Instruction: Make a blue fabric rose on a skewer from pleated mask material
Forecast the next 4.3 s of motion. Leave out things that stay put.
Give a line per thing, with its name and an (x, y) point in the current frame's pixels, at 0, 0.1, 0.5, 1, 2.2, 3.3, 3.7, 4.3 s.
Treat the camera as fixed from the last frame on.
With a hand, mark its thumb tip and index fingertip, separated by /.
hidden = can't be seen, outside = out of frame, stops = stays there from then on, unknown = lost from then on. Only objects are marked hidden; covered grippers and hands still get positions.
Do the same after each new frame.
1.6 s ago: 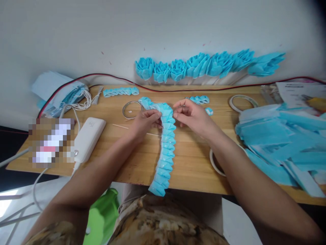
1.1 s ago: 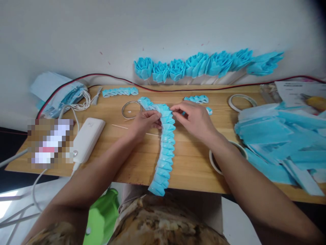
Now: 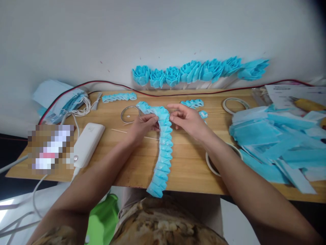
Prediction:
left hand: (163, 117)/(161, 123) (162, 115)/(161, 123) (162, 116)/(160, 123) (162, 116)/(160, 123) (165, 121)/(160, 128) (162, 118)/(160, 125) (163, 117)/(160, 124) (152, 114)/(154, 104)
right hand: (168, 118)/(166, 108) (169, 118)/(166, 108) (168, 119)/(164, 110) (169, 118)/(164, 108) (168, 118)/(168, 122) (166, 118)/(172, 124) (170, 120)/(174, 125) (173, 121)/(175, 127)

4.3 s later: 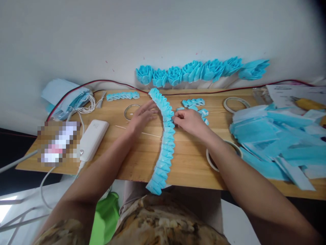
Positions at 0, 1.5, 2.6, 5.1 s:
left hand: (154, 112)/(156, 102) (157, 116)/(161, 116) (158, 118)/(158, 120) (141, 132)/(142, 135)
right hand: (175, 119)/(177, 125) (172, 117)/(171, 119) (259, 159)/(248, 148) unknown

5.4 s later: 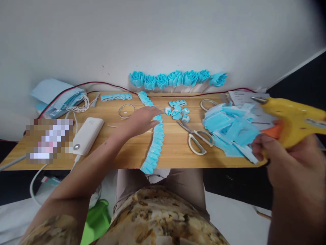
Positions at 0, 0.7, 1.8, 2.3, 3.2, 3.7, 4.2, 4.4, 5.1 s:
yellow hot glue gun: (290, 119) (296, 138) (224, 91) (174, 91) (171, 96) (162, 94) stops
long translucent glue stick: hidden hidden hidden (218, 94) (210, 101) (204, 97) (203, 97) (203, 96) (200, 95)
left hand: (156, 121)/(162, 114) (188, 109)/(192, 101) (175, 117)/(174, 120) (135, 93)/(135, 96) (141, 95)/(143, 96) (142, 95)/(144, 99) (127, 89)/(132, 86) (125, 89)/(129, 84) (125, 89)/(129, 84)
right hand: (250, 134)/(261, 128) (274, 146)/(275, 140) (211, 104)/(215, 93) (168, 98)/(169, 92) (164, 94)/(164, 104) (155, 93)/(158, 101) stops

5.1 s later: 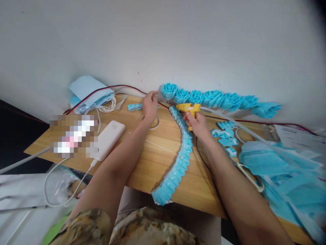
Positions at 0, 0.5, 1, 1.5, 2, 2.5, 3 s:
yellow hot glue gun: (190, 110) (189, 110) (192, 110) (192, 110) (198, 110) (207, 114) (207, 120)
long translucent glue stick: (247, 128) (245, 127) (249, 130) (251, 132) (262, 138) (279, 135) (271, 152)
left hand: (153, 97)/(158, 93) (152, 97)/(158, 92) (151, 97)/(153, 91) (150, 93)/(153, 90) (167, 104)/(170, 109) (170, 115)/(169, 122) (172, 107)/(171, 114)
right hand: (185, 110)/(185, 118) (184, 110)/(185, 119) (187, 111)/(187, 119) (188, 113)/(187, 120) (194, 110)/(192, 120) (205, 111)/(199, 122) (207, 118)/(195, 125)

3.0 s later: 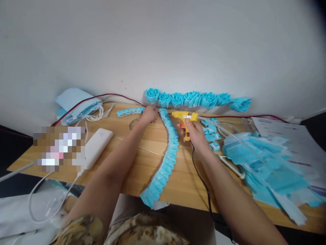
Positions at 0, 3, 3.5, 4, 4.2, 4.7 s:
yellow hot glue gun: (186, 118) hidden hidden (180, 122) (186, 119) (180, 115)
long translucent glue stick: (239, 141) outside hidden hidden hidden hidden
left hand: (158, 110)/(158, 116) outside/(312, 149) (318, 134)/outside (201, 102)/(211, 102) (146, 119)/(154, 117) (156, 114)/(161, 113)

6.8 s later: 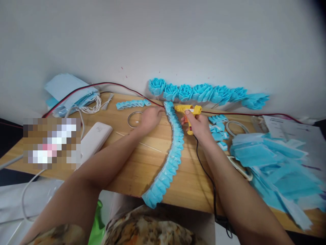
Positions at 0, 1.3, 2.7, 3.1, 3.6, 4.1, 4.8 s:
yellow hot glue gun: (189, 111) (186, 112) (197, 120) (194, 120) (196, 119) (194, 117) (193, 116)
left hand: (159, 112)/(165, 110) (159, 112)/(165, 110) (157, 109)/(162, 105) (158, 110)/(162, 106) (162, 111)/(167, 110) (141, 146)/(144, 147) (141, 127)/(143, 123)
right hand: (183, 109)/(182, 119) (179, 111)/(180, 121) (189, 121)/(189, 123) (187, 122)/(185, 125) (189, 116)/(187, 122) (189, 116)/(189, 118) (187, 114)/(187, 117)

